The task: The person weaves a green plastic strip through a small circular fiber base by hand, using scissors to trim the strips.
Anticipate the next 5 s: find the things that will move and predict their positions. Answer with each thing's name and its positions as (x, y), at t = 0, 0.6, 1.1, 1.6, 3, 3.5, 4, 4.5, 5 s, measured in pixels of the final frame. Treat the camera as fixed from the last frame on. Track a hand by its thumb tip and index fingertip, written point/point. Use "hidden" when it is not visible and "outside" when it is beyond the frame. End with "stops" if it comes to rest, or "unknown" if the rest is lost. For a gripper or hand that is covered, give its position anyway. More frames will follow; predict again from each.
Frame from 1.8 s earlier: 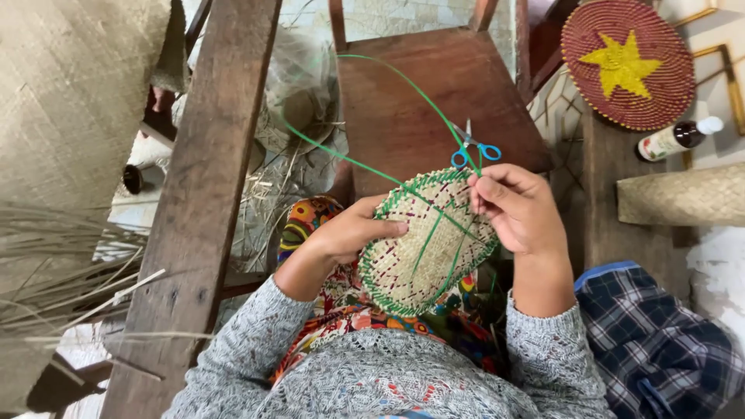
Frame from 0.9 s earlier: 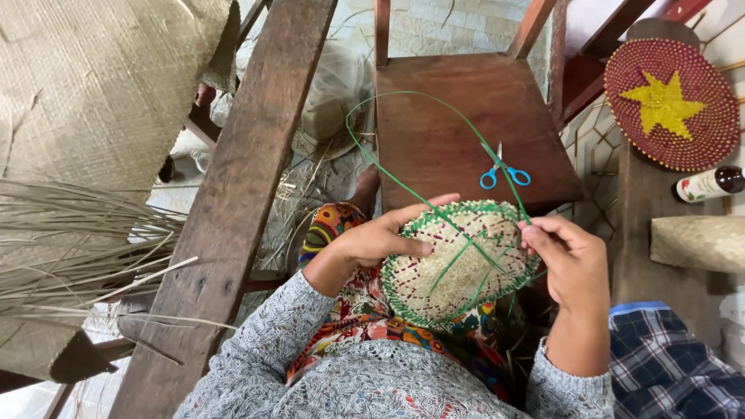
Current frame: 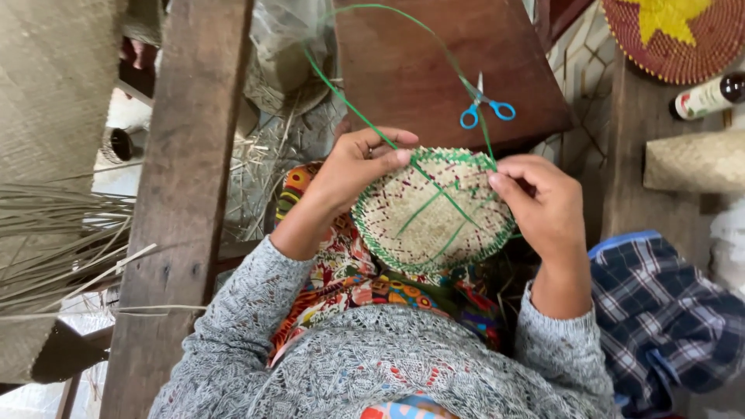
round woven fiber base with green rim: (434, 209) (441, 213) (437, 203) (463, 204) (475, 234) (492, 218) (496, 193) (492, 174) (470, 190)
long green plastic strip: (347, 102) (366, 107) (343, 104) (333, 109) (348, 115) (291, 210) (268, 226) (275, 236) (289, 234)
left hand: (409, 159)/(411, 136) (422, 167)/(420, 152) (405, 150)/(404, 146) (413, 154)/(415, 151) (440, 181)/(456, 174) (430, 163)/(441, 155) (413, 145)/(424, 133) (410, 143)/(419, 131) (404, 154)/(412, 145)
right hand: (489, 175)/(495, 172) (496, 172)/(500, 171) (539, 180)/(541, 180) (546, 200)/(551, 199) (505, 217)/(510, 216) (495, 418)/outside unknown

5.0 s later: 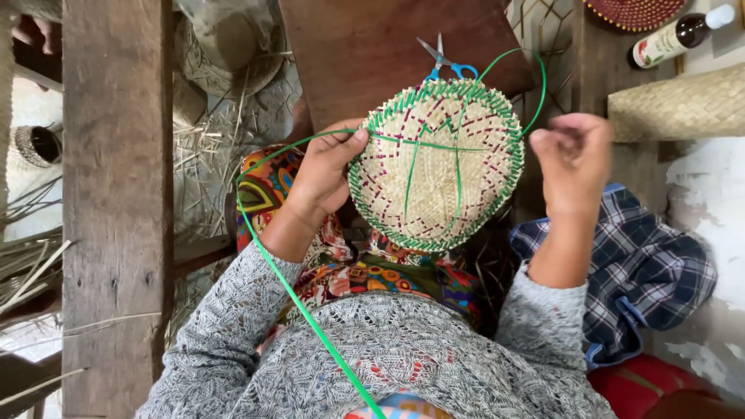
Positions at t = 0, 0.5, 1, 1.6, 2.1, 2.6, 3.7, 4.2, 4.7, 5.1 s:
round woven fiber base with green rim: (435, 164) (414, 179) (409, 176) (382, 67) (421, 176) (429, 191) (427, 198) (399, 187) (399, 184) (394, 194)
long green plastic strip: (250, 230) (296, 237) (227, 234) (166, 225) (254, 244) (235, 238) (422, 99) (243, 261) (236, 265) (240, 276)
left hand: (364, 132)/(371, 122) (321, 112)/(338, 104) (377, 140)/(372, 118) (347, 68)/(337, 33) (422, 141)/(385, 118) (438, 156)/(439, 123) (444, 168)/(437, 126) (410, 136)/(404, 132) (403, 135)/(391, 139) (403, 141)/(374, 140)
right hand: (534, 134)/(557, 122) (477, 173)/(489, 165) (447, 218)/(440, 198) (440, 306)/(411, 271) (410, 90)/(409, 86) (431, 104)/(435, 107) (411, 64)/(414, 81) (450, 168)/(443, 168) (408, 236)/(402, 208) (430, 198)/(433, 188)

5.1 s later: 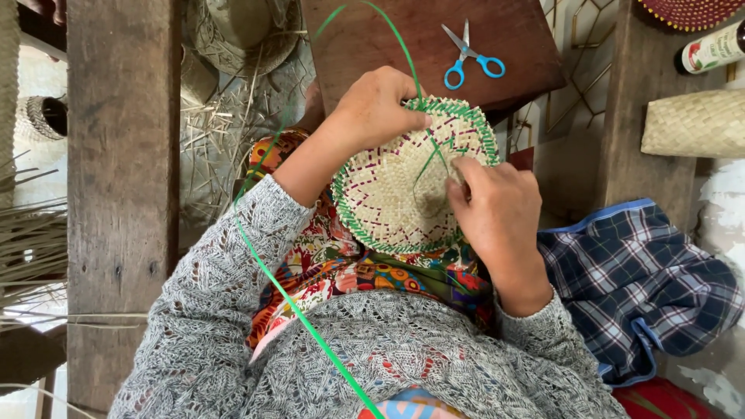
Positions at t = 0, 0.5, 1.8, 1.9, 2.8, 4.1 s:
round woven fiber base with green rim: (413, 176) (415, 177) (425, 161) (424, 158) (430, 163) (420, 111)
long green plastic strip: (251, 249) (250, 246) (245, 239) (245, 240) (281, 262) (301, 225)
left hand: (427, 120)/(397, 118) (436, 121)/(401, 115) (423, 106)/(416, 104) (420, 102)/(408, 107) (419, 112)/(411, 108) (331, 82)/(340, 74)
right hand: (450, 182)/(455, 172) (412, 217)/(428, 173) (467, 179)/(452, 179) (466, 173)/(455, 171) (443, 128)/(459, 154) (408, 84)/(420, 80)

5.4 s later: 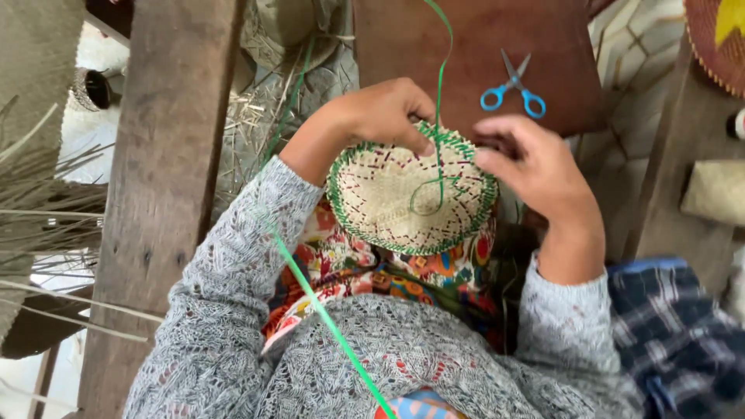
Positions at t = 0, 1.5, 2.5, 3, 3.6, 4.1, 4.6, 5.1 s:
round woven fiber base with green rim: (411, 190) (422, 219) (423, 218) (425, 224) (427, 220) (424, 217) (422, 210) (407, 217)
long green plastic strip: (291, 263) (288, 239) (285, 243) (285, 246) (286, 243) (284, 243) (277, 254) (269, 262)
left hand: (429, 153)/(422, 136) (435, 184)/(449, 169) (434, 184)/(465, 161) (440, 194)/(476, 149) (444, 190)/(472, 155) (434, 178)/(423, 173) (438, 172)/(437, 171) (458, 115)/(464, 122)
right hand: (472, 160)/(481, 135) (448, 160)/(450, 157) (427, 137)/(442, 142) (426, 135)/(438, 140) (427, 129)/(438, 135) (439, 170)/(454, 109) (454, 199)/(456, 143) (442, 198)/(458, 163)

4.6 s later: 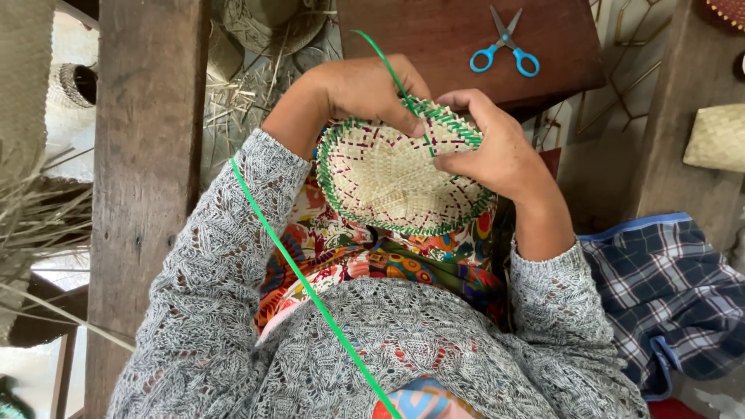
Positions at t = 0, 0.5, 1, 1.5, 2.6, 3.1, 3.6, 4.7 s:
round woven fiber base with green rim: (405, 169) (393, 180) (393, 185) (400, 191) (400, 191) (400, 191) (408, 177) (399, 171)
long green plastic strip: (265, 226) (258, 234) (281, 251) (303, 224) (501, 114) (535, 167) (575, 145) (482, 128)
left hand: (423, 135)/(422, 134) (440, 73)/(446, 80) (466, 71)/(494, 43) (462, 72)/(465, 76) (417, 120)/(416, 119) (487, 124)/(503, 106) (438, 106)/(438, 96) (372, 114)/(409, 89)
right hand: (441, 162)/(440, 104) (430, 164)/(444, 127) (429, 148)/(444, 110) (483, 88)/(483, 86) (526, 127)/(540, 127) (552, 132)/(561, 135) (633, 149)/(631, 150) (433, 139)/(442, 130)

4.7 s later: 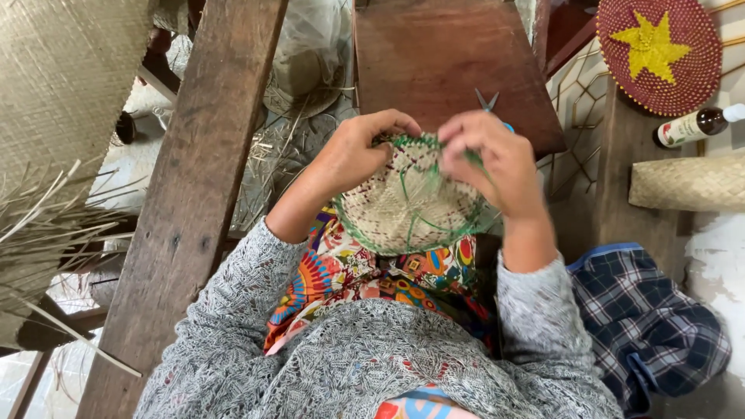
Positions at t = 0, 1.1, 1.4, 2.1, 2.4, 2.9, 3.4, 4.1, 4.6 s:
round woven fiber base with green rim: (410, 194) (395, 195) (398, 194) (396, 203) (401, 204) (413, 201) stops
long green plastic strip: (475, 161) (559, 187) (536, 163) (566, 169) (578, 180) (466, 121) (463, 180) (386, 163) (459, 186)
left hand: (391, 151)/(421, 134) (384, 166)/(415, 163) (416, 171)/(412, 165) (426, 176)/(432, 172) (425, 178)/(431, 176) (434, 152)/(442, 161) (426, 168)/(452, 120) (434, 142)/(436, 143) (448, 171)/(462, 143)
right hand: (439, 166)/(445, 162) (580, 169)/(592, 152) (567, 144)/(559, 134) (446, 162)/(437, 156) (442, 166)/(436, 160) (526, 133)/(520, 134) (475, 151)/(475, 142) (490, 155)/(494, 146) (462, 166)/(480, 153)

